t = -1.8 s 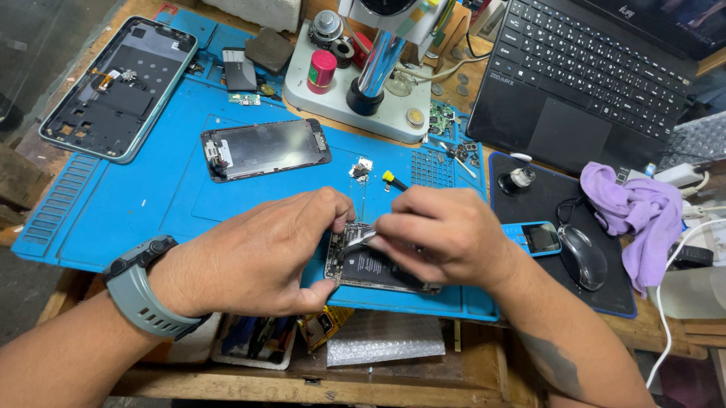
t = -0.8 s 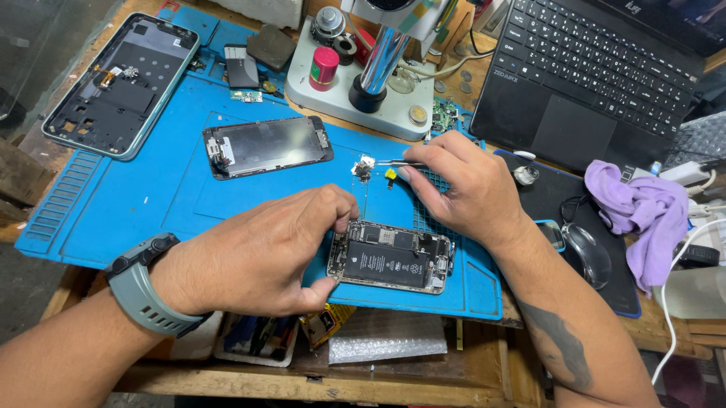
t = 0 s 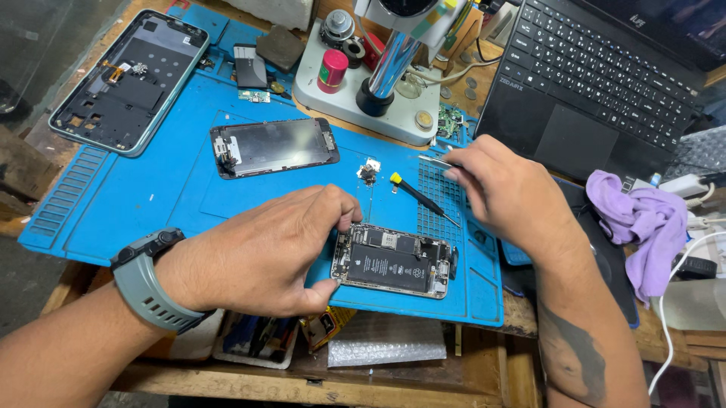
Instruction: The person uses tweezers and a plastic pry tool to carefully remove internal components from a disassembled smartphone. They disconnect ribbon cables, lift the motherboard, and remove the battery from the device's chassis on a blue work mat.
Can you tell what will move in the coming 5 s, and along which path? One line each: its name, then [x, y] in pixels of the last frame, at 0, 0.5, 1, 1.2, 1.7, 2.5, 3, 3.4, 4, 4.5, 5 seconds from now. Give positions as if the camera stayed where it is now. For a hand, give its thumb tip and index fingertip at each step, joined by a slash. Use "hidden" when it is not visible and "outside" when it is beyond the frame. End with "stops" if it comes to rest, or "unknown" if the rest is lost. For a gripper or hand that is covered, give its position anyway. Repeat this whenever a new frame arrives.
metal tweezers: [445, 165] [455, 183] stops
black screwdriver with yellow cap: [421, 198] [412, 194] [448, 188] [397, 250] [357, 251] [353, 254] [349, 256] [342, 262] [342, 262] [344, 257] [344, 253]
left hand: [331, 280]/[341, 222] [328, 282]/[338, 219] [327, 281]/[336, 222] [329, 283]/[336, 222] [324, 282]/[337, 223] [324, 281]/[335, 224] [323, 283]/[336, 225] [324, 283]/[334, 226] [321, 282]/[334, 227] [325, 282]/[332, 227] [343, 287]/[353, 243]
right hand: [448, 175]/[451, 161] [424, 208]/[430, 189] [449, 197]/[455, 166] [399, 266]/[421, 230] [374, 264]/[389, 225] [374, 265]/[388, 228] [370, 267]/[384, 234] [357, 274]/[369, 247] [362, 266]/[361, 247] [356, 259]/[365, 240] [356, 262]/[367, 245]

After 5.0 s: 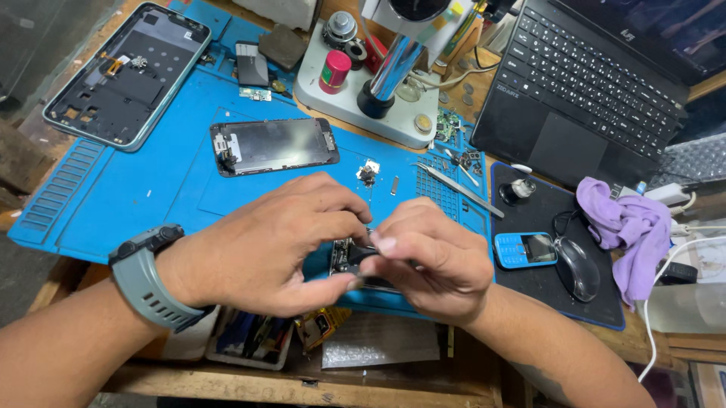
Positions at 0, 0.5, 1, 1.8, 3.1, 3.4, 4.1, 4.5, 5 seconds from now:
black screwdriver with yellow cap: [365, 252] [359, 253] hidden hidden [471, 154] [474, 149] [380, 263] [367, 265] [361, 263]
left hand: [350, 286]/[361, 243] [347, 276]/[363, 261] [343, 278]/[353, 259] [339, 276]/[349, 263] [373, 227]/[361, 207] [373, 196]/[374, 192] [327, 291]/[349, 226] [324, 282]/[344, 225] [323, 280]/[343, 227]
right hand: [363, 262]/[377, 245] [359, 256]/[363, 238] [367, 267]/[378, 234] [369, 271]/[374, 247] [469, 156]/[516, 120] [474, 152]/[522, 118] [385, 262]/[400, 242] [373, 264]/[386, 242] [369, 266]/[380, 242]

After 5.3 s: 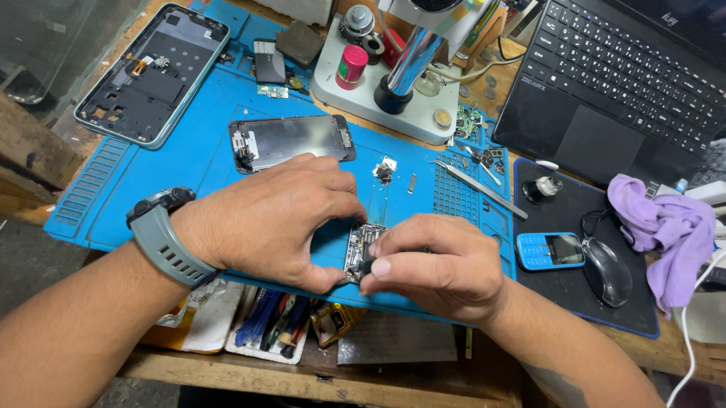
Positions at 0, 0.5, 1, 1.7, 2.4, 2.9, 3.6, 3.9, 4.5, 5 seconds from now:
black screwdriver with yellow cap: [368, 261] [355, 263] [361, 266] [363, 259] [398, 232] [422, 214] [377, 249] [377, 248] [448, 189] [451, 186]
left hand: [334, 278]/[351, 224] [334, 278]/[357, 223] [342, 280]/[350, 267] [344, 279]/[354, 266] [340, 278]/[343, 264] [347, 258]/[339, 248] [339, 251]/[329, 245] [334, 271]/[335, 252] [359, 215]/[352, 205] [397, 187]/[397, 174]
right hand: [364, 288]/[377, 267] [377, 277]/[367, 264] [361, 288]/[365, 268] [360, 271]/[364, 240] [366, 284]/[371, 256] [419, 231]/[450, 178] [377, 260]/[387, 225] [387, 251]/[401, 218] [452, 192]/[493, 158] [451, 192]/[488, 157]

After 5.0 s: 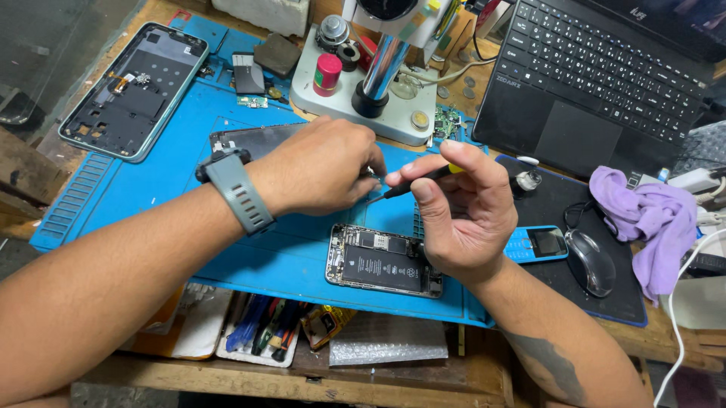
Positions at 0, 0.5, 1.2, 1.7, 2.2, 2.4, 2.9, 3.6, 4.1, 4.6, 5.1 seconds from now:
black screwdriver with yellow cap: [416, 182] [366, 214] [347, 224] [333, 229] [349, 223] [349, 222] [348, 222] [347, 226] [347, 225] [351, 221] [345, 227]
left hand: [373, 187]/[373, 175] [312, 180]/[307, 170] [309, 238]/[310, 201] [315, 278]/[324, 218] [313, 278]/[325, 218] [314, 270]/[322, 218] [305, 225]/[315, 213] stops
right hand: [419, 188]/[448, 152] [363, 222]/[368, 183] [343, 232]/[350, 202] [343, 235]/[336, 216] [346, 237]/[352, 202] [356, 225]/[347, 198] [359, 226]/[347, 197] [360, 227]/[352, 204] [361, 228]/[348, 203] [354, 235]/[351, 203] [352, 227]/[344, 200]

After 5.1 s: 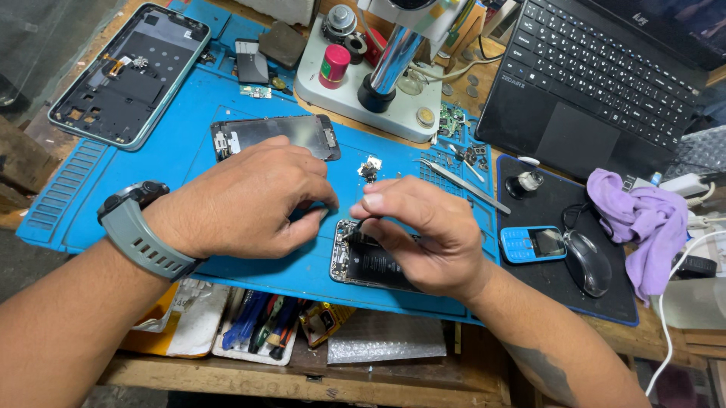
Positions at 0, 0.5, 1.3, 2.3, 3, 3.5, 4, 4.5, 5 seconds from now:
black screwdriver with yellow cap: [361, 226] [368, 219] [363, 220] [385, 201] [384, 200] [378, 208] [374, 210] [365, 220] [370, 212]
left hand: [315, 222]/[327, 213] [320, 223]/[330, 212] [336, 249]/[341, 231] [332, 252]/[334, 233] [327, 277]/[341, 225] [327, 279]/[339, 225] [328, 278]/[329, 224] [324, 276]/[336, 224] [331, 244]/[333, 229]
right hand: [366, 225]/[364, 198] [375, 229]/[372, 194] [370, 236]/[372, 203] [380, 217]/[394, 173] [376, 217]/[387, 173] [368, 223]/[382, 183] [376, 229]/[374, 192] [377, 235]/[375, 203] [368, 224]/[375, 196]

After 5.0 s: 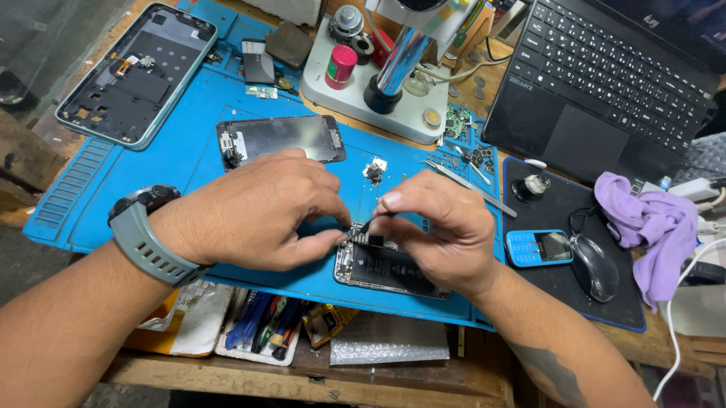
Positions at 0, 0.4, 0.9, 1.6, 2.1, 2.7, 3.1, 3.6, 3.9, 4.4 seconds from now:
black screwdriver with yellow cap: [377, 214] [369, 221] [373, 218] [367, 213] [369, 214] [369, 211] [366, 210] [371, 205] [379, 201] [389, 203]
left hand: [336, 246]/[338, 231] [347, 247]/[342, 233] [342, 243]/[338, 228] [346, 241]/[351, 229] [346, 239]/[360, 222] [346, 236]/[352, 223] [349, 240]/[341, 223] [358, 242]/[338, 218] [354, 238]/[346, 216] [326, 205]/[332, 201]
right hand: [374, 227]/[382, 198] [371, 229]/[375, 200] [376, 228]/[381, 193] [359, 229]/[368, 203] [368, 236]/[376, 194] [372, 219]/[362, 192] [377, 219]/[365, 191] [372, 217]/[365, 173] [378, 217]/[380, 166] [389, 212]/[397, 167]

